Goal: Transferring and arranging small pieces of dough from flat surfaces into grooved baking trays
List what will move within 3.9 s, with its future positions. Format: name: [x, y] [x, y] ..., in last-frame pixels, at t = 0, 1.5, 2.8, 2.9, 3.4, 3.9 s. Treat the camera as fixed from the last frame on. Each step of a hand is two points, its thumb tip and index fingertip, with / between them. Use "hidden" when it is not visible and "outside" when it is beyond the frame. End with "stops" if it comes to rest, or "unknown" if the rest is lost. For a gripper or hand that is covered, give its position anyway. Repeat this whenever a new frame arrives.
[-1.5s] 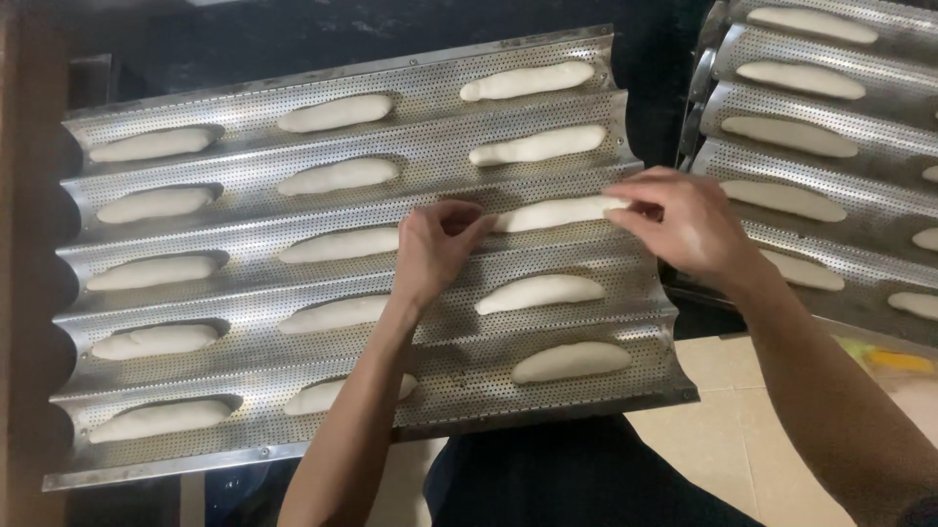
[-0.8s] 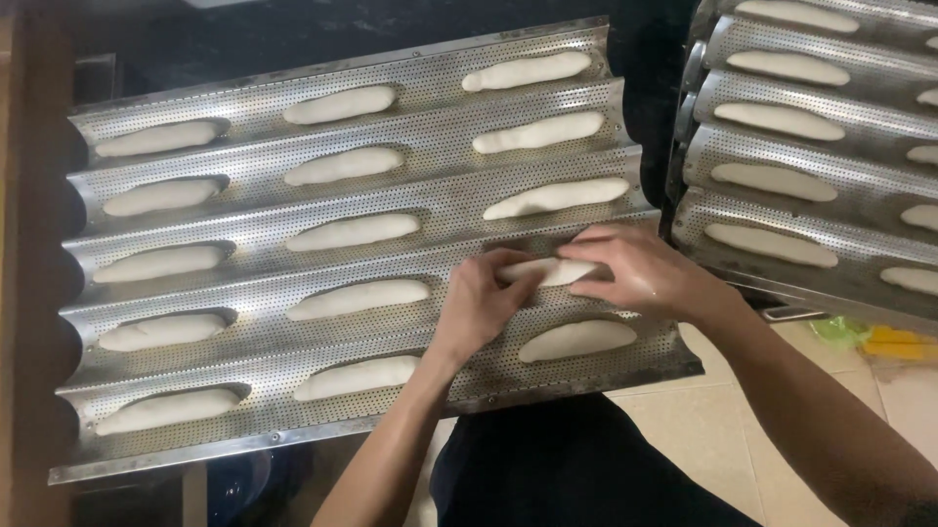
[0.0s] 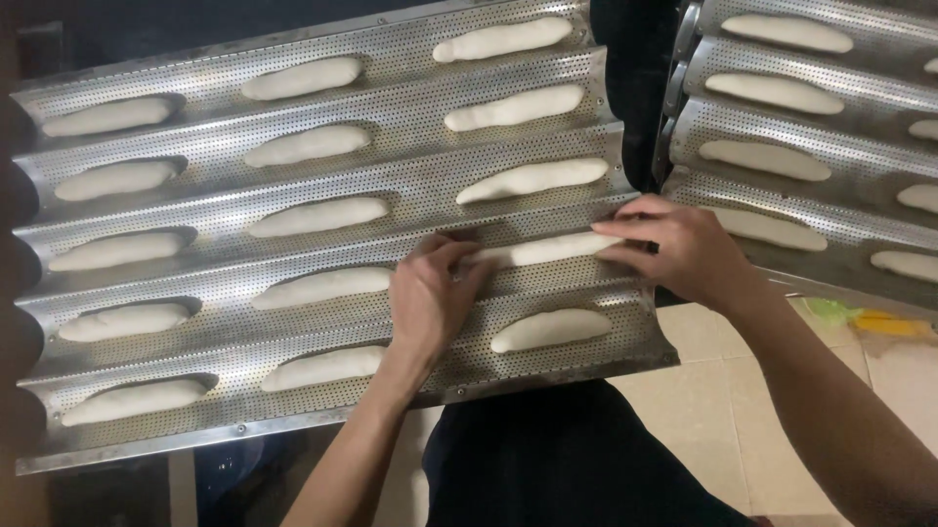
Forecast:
left hand: [493, 265]/[483, 254] [552, 342]/[545, 309] [486, 358]/[481, 338] [447, 368]/[447, 353] [231, 441]/[275, 440] [217, 408]/[238, 427]
right hand: [599, 251]/[592, 228] [602, 345]/[572, 303] [627, 339]/[615, 310] [640, 283]/[633, 263] [605, 112]/[621, 126] [623, 94]/[607, 114]

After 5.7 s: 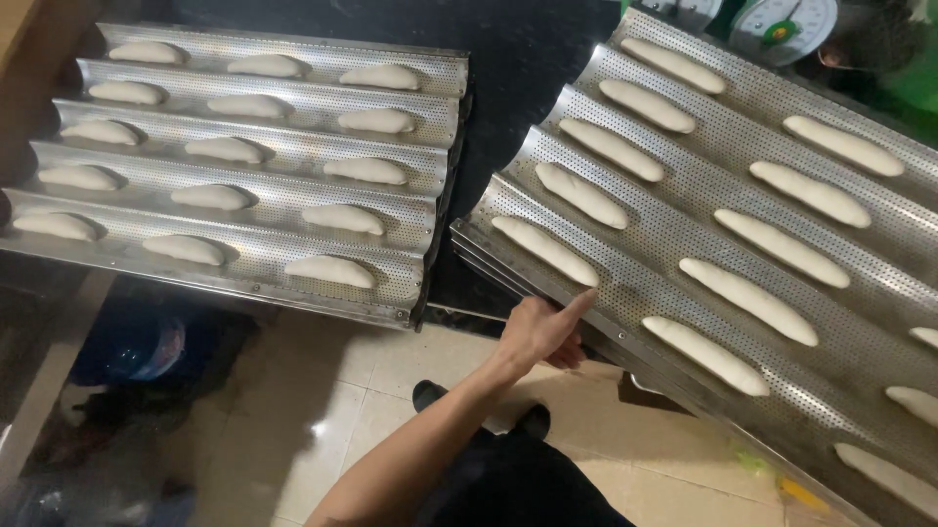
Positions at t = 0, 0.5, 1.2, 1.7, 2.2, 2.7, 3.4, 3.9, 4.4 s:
perforated grooved metal baking tray: [769, 263] [680, 239] hidden hidden hidden hidden hidden hidden hidden
oblong white dough piece: [147, 53] [147, 53] [147, 53] [139, 56] [126, 47] [120, 30] [138, 47] [124, 45] [124, 45]
oblong white dough piece: [127, 92] [127, 92] [127, 92] [127, 92] [127, 92] [127, 92] [127, 92] [107, 83] [109, 73]
left hand: [602, 301]/[584, 344] [425, 293]/[431, 320] [53, 167]/[100, 177] [11, 51]/[47, 66] [104, 4]/[149, 39] [101, 17]/[131, 19] [130, 52]/[140, 49] [77, 47]/[123, 79] [70, 51]/[97, 53]

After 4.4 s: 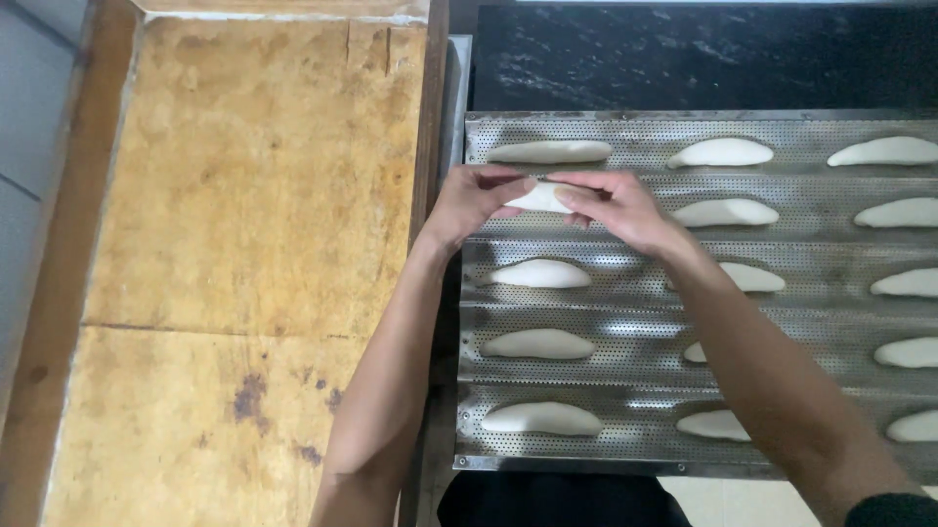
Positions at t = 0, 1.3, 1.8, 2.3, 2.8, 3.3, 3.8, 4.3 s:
oblong white dough piece: [538, 274] [508, 276] [541, 266] [552, 268] [551, 273] [550, 275] [541, 287] [541, 287]
left hand: [541, 185]/[528, 173] [504, 238]/[503, 244] [551, 268]/[541, 253] [517, 264]/[512, 250] [511, 280]/[505, 266] [490, 280]/[500, 264] [504, 316]/[505, 309] [544, 354]/[534, 333]
right hand: [565, 201]/[555, 183] [503, 286]/[502, 279] [559, 288]/[551, 261] [597, 278]/[592, 259] [597, 280]/[595, 263] [601, 283]/[594, 262] [531, 340]/[530, 322] [553, 369]/[556, 328]

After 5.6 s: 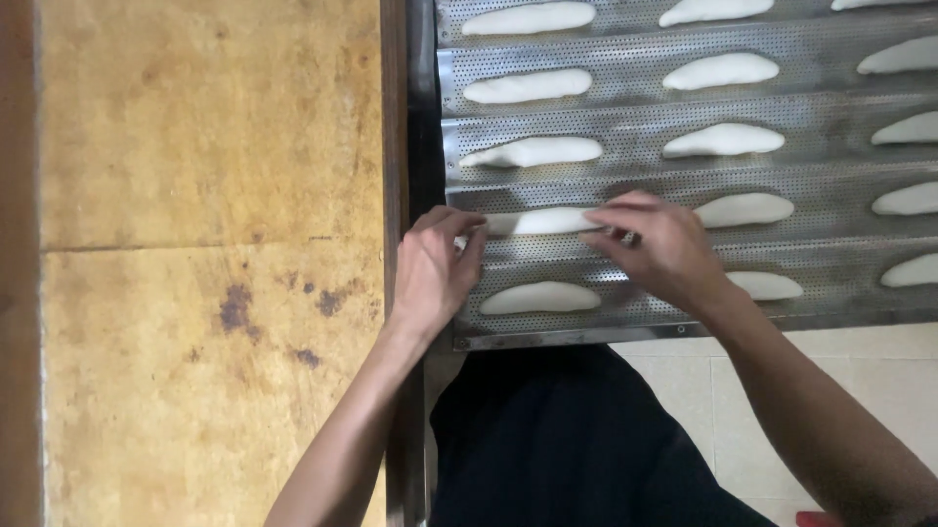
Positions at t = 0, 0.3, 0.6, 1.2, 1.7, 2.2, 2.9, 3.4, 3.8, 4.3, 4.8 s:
oblong white dough piece: [539, 299] [505, 298] [540, 297] [549, 292] [557, 294] [571, 290] stops
oblong white dough piece: [715, 9] [715, 9] [715, 9] [715, 9] [715, 9] [715, 9] outside outside [730, 3] stops
oblong white dough piece: [720, 70] [720, 70] [720, 70] [720, 70] [720, 70] [720, 70] [720, 70] [720, 70] [720, 70] [696, 76] [726, 62]
left hand: [482, 233]/[484, 223] [496, 280]/[493, 286] [537, 302]/[528, 280] [496, 295]/[501, 279] [505, 303]/[493, 292] [677, 72]/[681, 93] outside [693, 0]/outside [668, 25]/[673, 11] [724, 35]/[701, 51] [738, 48]/[729, 35]
right hand: [587, 239]/[583, 221] [508, 316]/[507, 300] [566, 311]/[557, 275] [601, 300]/[594, 274] [621, 305]/[611, 279] [722, 23]/[716, 6] [755, 13]/outside outside [795, 3]/outside [697, 88]/[686, 75] [763, 69]/[748, 47]

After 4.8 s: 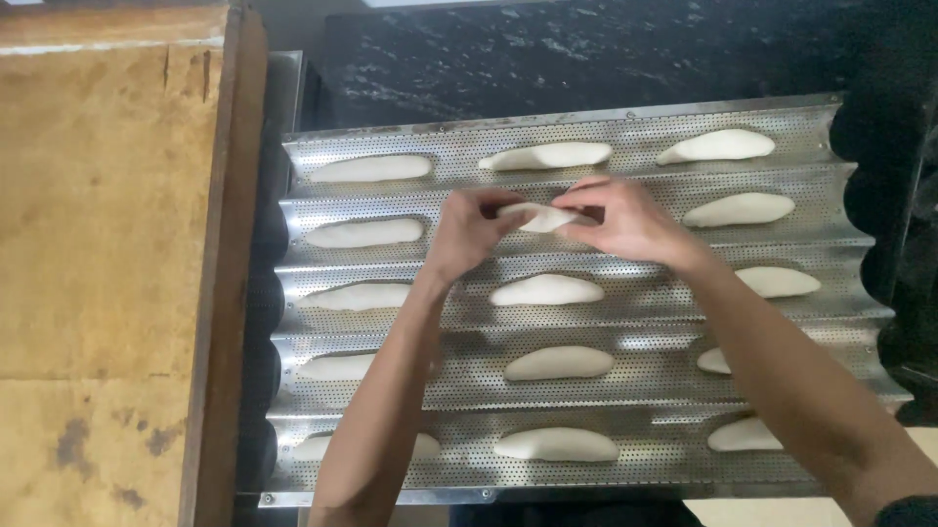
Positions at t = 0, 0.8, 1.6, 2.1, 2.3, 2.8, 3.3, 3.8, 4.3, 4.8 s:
left hand: [530, 216]/[529, 200] [493, 231]/[495, 222] [540, 266]/[548, 304] [542, 282]/[544, 251] [518, 292]/[516, 270] [502, 292]/[487, 282] [492, 293]/[490, 290] [539, 353]/[544, 361] [555, 379]/[545, 342] [491, 370]/[484, 355]
right hand: [564, 232]/[557, 206] [608, 223]/[603, 204] [528, 304]/[524, 289] [585, 296]/[564, 262] [603, 291]/[599, 265] [614, 282]/[613, 272] [621, 294]/[613, 281] [535, 386]/[526, 365] [604, 384]/[579, 335] [631, 368]/[624, 350]

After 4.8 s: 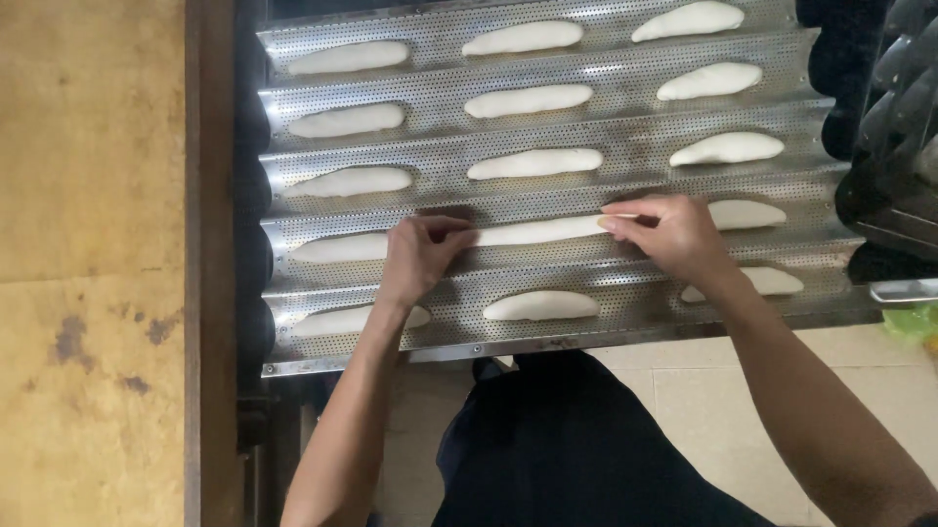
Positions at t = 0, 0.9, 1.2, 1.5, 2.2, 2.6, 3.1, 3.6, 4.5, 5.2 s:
oblong white dough piece: [687, 21] [687, 21] [687, 21] [687, 21] [687, 21] [687, 21] [687, 21] [671, 22] [743, 6] [717, 21]
left hand: [480, 239]/[472, 230] [488, 278]/[491, 279] [521, 295]/[533, 309] [557, 313]/[547, 293] [483, 314]/[485, 299] [492, 312]/[492, 304] [625, 175]/[619, 164] outside/[658, 2] outside [669, 26]/[645, 19]
right hand: [611, 224]/[605, 212] [518, 302]/[512, 292] [513, 326]/[510, 308] [562, 327]/[560, 292] [601, 307]/[600, 285] [604, 302]/[601, 288] [698, 125]/[687, 107] [678, 36]/[685, 21] outside [791, 3]/outside

